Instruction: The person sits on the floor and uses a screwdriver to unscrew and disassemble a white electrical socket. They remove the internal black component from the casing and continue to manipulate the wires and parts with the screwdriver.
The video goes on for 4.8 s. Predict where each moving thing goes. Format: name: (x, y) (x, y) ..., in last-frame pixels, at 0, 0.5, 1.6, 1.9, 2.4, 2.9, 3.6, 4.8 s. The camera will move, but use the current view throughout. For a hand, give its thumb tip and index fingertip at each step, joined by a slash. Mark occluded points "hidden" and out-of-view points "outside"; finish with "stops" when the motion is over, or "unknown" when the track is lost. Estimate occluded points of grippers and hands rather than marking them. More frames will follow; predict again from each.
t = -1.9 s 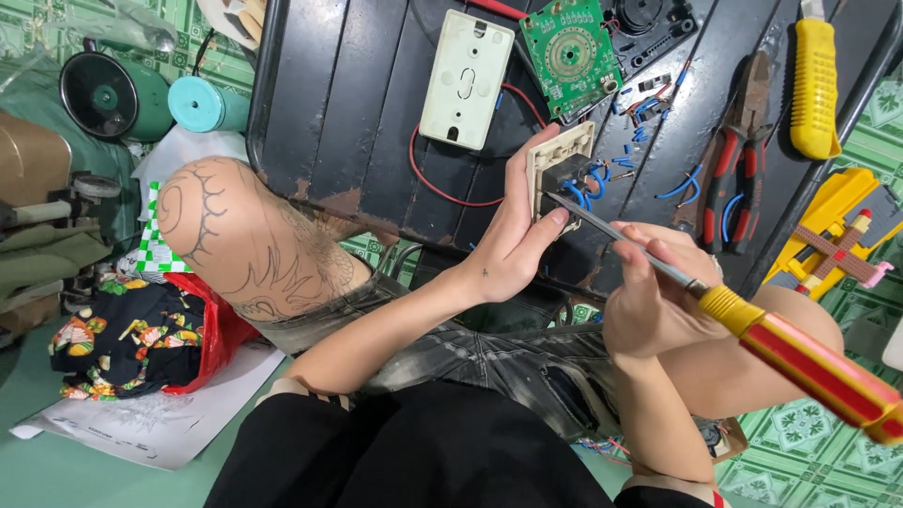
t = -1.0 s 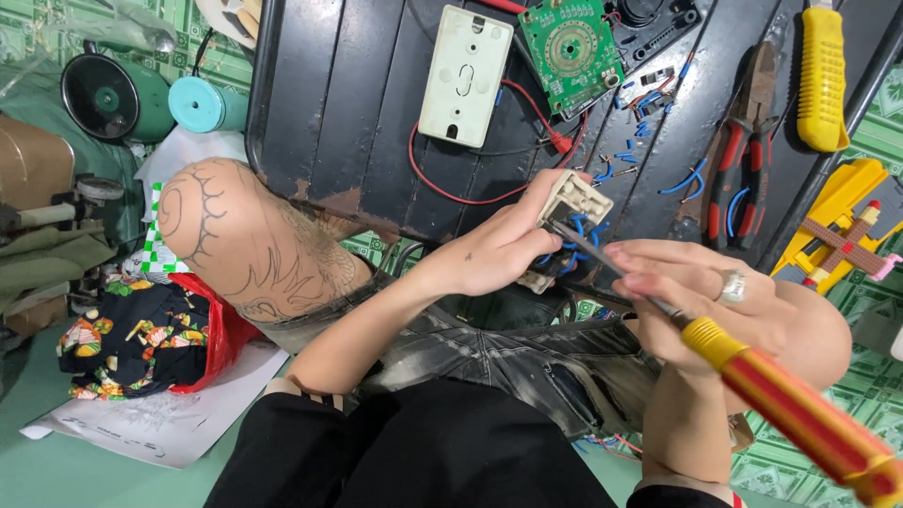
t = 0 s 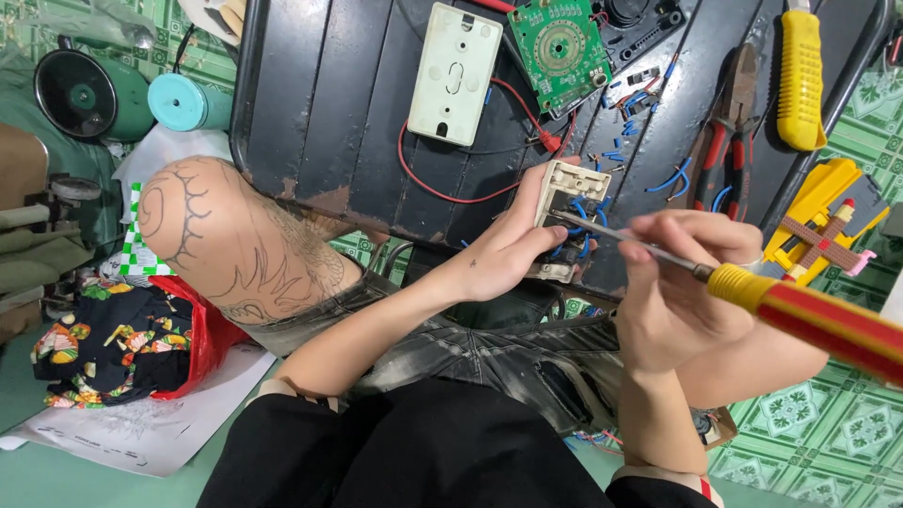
red and yellow screwdriver: (741, 286) (743, 262) (737, 274) (735, 284) (752, 275) (742, 278) (786, 287) (746, 225)
white socket faceplate: (564, 212) (562, 207) (555, 197) (551, 193) (557, 199) (557, 202) (546, 188) (533, 193)
black socket modules with blue wires: (571, 229) (567, 223) (562, 210) (560, 204) (565, 210) (564, 214) (561, 197) (562, 184)
left hand: (559, 229)/(576, 160) (556, 224)/(568, 158) (551, 218)/(559, 145) (552, 213)/(554, 142) (554, 220)/(563, 150) (556, 220)/(564, 151) (553, 220)/(561, 137) (559, 216)/(551, 124)
right hand: (638, 232)/(662, 224) (627, 237)/(689, 202) (632, 237)/(687, 195) (623, 221)/(677, 187) (629, 226)/(702, 212) (637, 243)/(663, 221) (678, 231)/(690, 232) (649, 204)/(670, 189)

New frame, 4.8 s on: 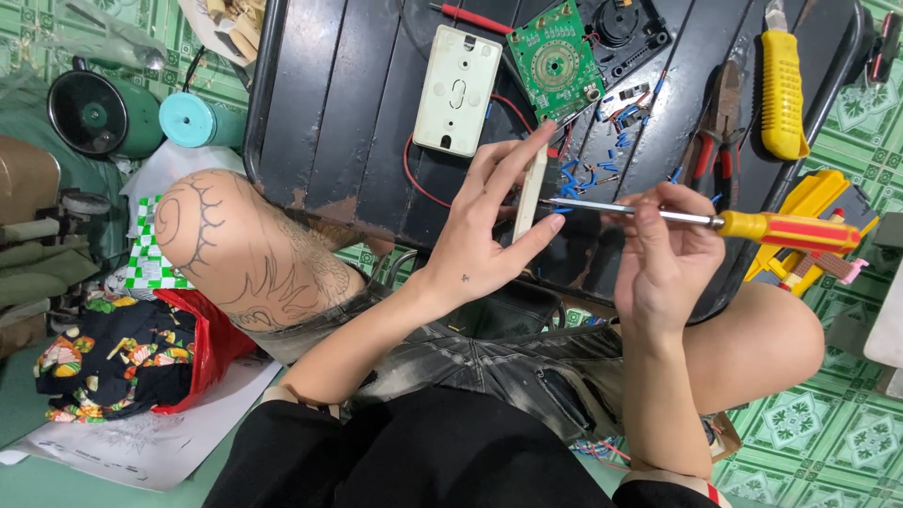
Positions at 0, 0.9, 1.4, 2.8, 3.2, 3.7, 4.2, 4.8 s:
red and yellow screwdriver: (734, 224) (744, 198) (816, 216) (628, 195) (716, 199) (625, 219) (598, 231) (618, 184)
white socket faceplate: (532, 195) (542, 160) (515, 156) (563, 186) (545, 222) (547, 226) (536, 237) (513, 215)
black socket modules with blue wires: (559, 186) (565, 160) (541, 161) (575, 210) (551, 233) (554, 249) (545, 256) (538, 218)
left hand: (557, 217)/(548, 131) (556, 190)/(552, 98) (545, 181)/(512, 92) (551, 218)/(572, 146) (532, 194)/(582, 171) (555, 225)/(581, 177) (556, 244)/(558, 182) (519, 208)/(538, 140)
right hand: (641, 206)/(661, 192) (662, 189)/(670, 189) (703, 183)/(729, 196) (547, 218)/(588, 188) (643, 218)/(637, 210) (578, 240)/(589, 221) (563, 246)/(572, 242) (537, 254)/(574, 192)

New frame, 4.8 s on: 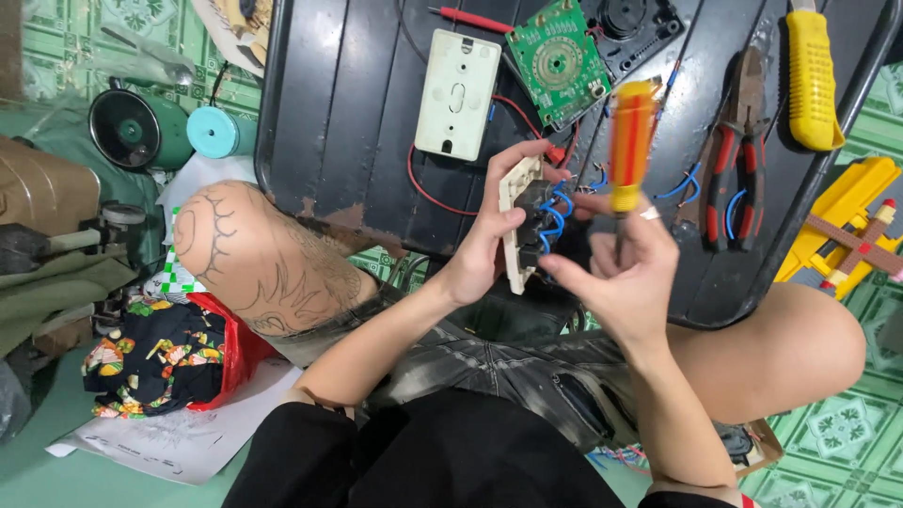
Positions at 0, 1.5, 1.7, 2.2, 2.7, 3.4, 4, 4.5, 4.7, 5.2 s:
red and yellow screwdriver: (626, 183) (591, 195) (594, 193) (591, 184) (591, 184) (594, 184) (686, 171) (663, 169) (650, 174) (631, 170)
white socket faceplate: (516, 219) (521, 194) (520, 194) (522, 191) (526, 199) (542, 205) (371, 88) (378, 78) stops
black socket modules with blue wires: (543, 220) (543, 207) (547, 207) (546, 210) (552, 213) (575, 223) (635, 208) (618, 223) (607, 241) (579, 233)
left hand: (521, 212)/(541, 141) (509, 209)/(534, 122) (515, 221)/(539, 126) (514, 219)/(537, 130) (520, 219)/(549, 131) (572, 247)/(575, 155) (341, 34)/(365, 7) (527, 149)/(533, 109) (614, 315)/(651, 188) (563, 212)/(582, 175)
right hand: (543, 257)/(581, 193) (525, 245)/(569, 189) (524, 249)/(558, 199) (521, 244)/(560, 188) (527, 239)/(561, 197) (541, 227)/(568, 189) (626, 212)/(647, 188) (635, 213)/(658, 222) (630, 219)/(631, 227) (625, 223)/(576, 218)

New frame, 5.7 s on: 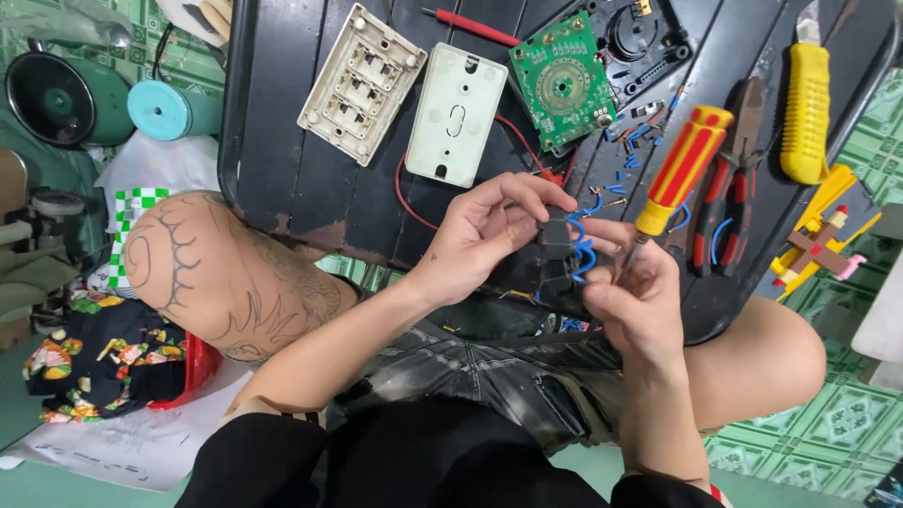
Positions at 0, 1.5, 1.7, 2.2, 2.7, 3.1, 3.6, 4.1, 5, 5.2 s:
red and yellow screwdriver: (659, 209) (701, 223) (697, 219) (682, 219) (672, 221) (664, 226) (673, 226) (670, 224) (710, 221) (710, 213)
black socket modules with blue wires: (562, 251) (555, 242) (554, 239) (553, 241) (554, 239) (548, 237) (518, 246) (498, 275) (511, 266) (513, 263)
left hand: (542, 217)/(552, 216) (527, 216)/(563, 190) (527, 216)/(558, 190) (526, 212)/(557, 192) (529, 212)/(558, 187) (524, 207)/(558, 182) (458, 175)/(565, 185) (516, 201)/(527, 260) (516, 196)/(559, 236) (521, 199)/(559, 230)
right hand: (580, 290)/(585, 222) (607, 259)/(618, 236) (610, 251)/(616, 234) (603, 254)/(606, 238) (592, 260)/(598, 245) (577, 269)/(594, 250) (587, 262)/(597, 252) (594, 258)/(598, 260) (663, 247)/(641, 250) (669, 247)/(642, 231)

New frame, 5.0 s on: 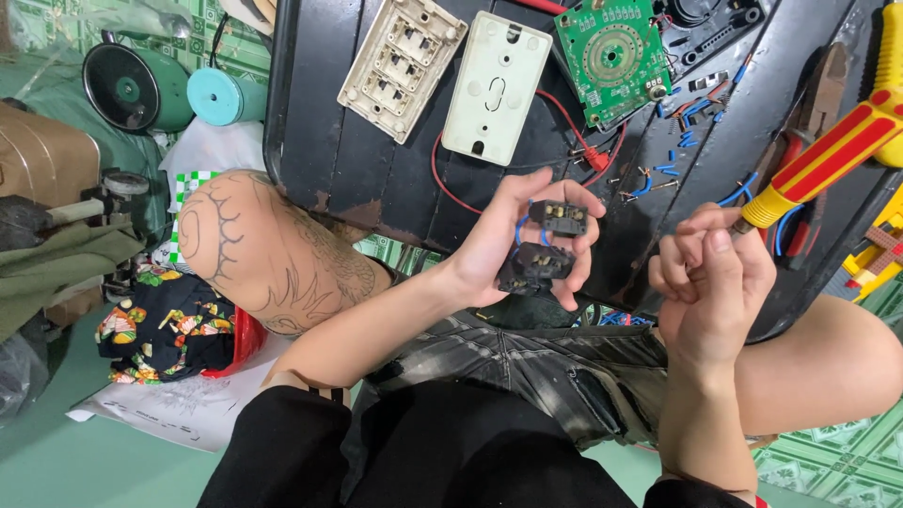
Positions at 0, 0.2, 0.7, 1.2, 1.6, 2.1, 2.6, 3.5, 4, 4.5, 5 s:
red and yellow screwdriver: (770, 203) (771, 195) (881, 282) (883, 266) (845, 237) (831, 230) (852, 220) (497, 137) (572, 208) (591, 216) (594, 221)
black socket modules with blue wires: (543, 247) (545, 245) (582, 240) (573, 235) (591, 225) (564, 214) (561, 210) (446, 166) (531, 218) (529, 214) (536, 215)
left hand: (551, 174)/(596, 217) (556, 178)/(596, 211) (602, 273)/(613, 214) (617, 268)/(620, 205) (585, 220)/(625, 181) (555, 197)/(624, 184) (546, 191)/(617, 183) (484, 214)/(497, 135) (546, 248)/(568, 198) (543, 245)/(572, 198) (560, 242)/(589, 187)
right hand: (713, 231)/(687, 235) (721, 232)/(690, 215) (830, 288)/(781, 268) (816, 276)/(771, 265) (784, 243)/(746, 220) (776, 251)/(712, 235) (789, 231)/(736, 219) (696, 264)/(672, 258) (854, 400)/(773, 360) (816, 387)/(756, 347) (663, 288)/(691, 295)

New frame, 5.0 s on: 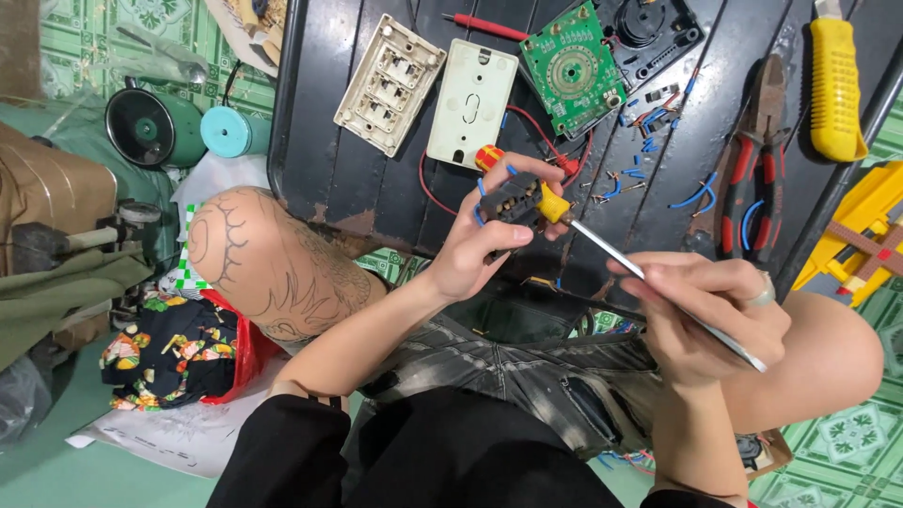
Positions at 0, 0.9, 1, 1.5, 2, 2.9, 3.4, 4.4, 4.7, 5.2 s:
red and yellow screwdriver: (562, 212) (618, 252) (639, 253) (721, 233) (739, 319) (795, 345) (803, 352) (784, 352) (821, 324) (704, 262)
black socket modules with blue wires: (509, 207) (544, 248) (557, 256) (536, 205) (531, 176) (519, 185) (517, 197) (515, 193) (520, 187) (551, 225)
left hand: (530, 229)/(555, 182) (560, 262)/(596, 226) (566, 279)/(612, 233) (526, 235)/(561, 165) (543, 223)/(506, 159) (540, 212)/(519, 159) (550, 225)/(523, 175) (550, 211)/(529, 167) (541, 198)/(531, 157) (583, 262)/(554, 180)
right hand: (629, 272)/(652, 274) (614, 253)/(622, 245) (640, 256)/(635, 248) (738, 234)/(727, 208) (726, 308)/(797, 274) (745, 314)/(738, 297) (737, 306)/(737, 302) (712, 295)/(739, 307) (759, 286)/(781, 283) (584, 263)/(602, 234)

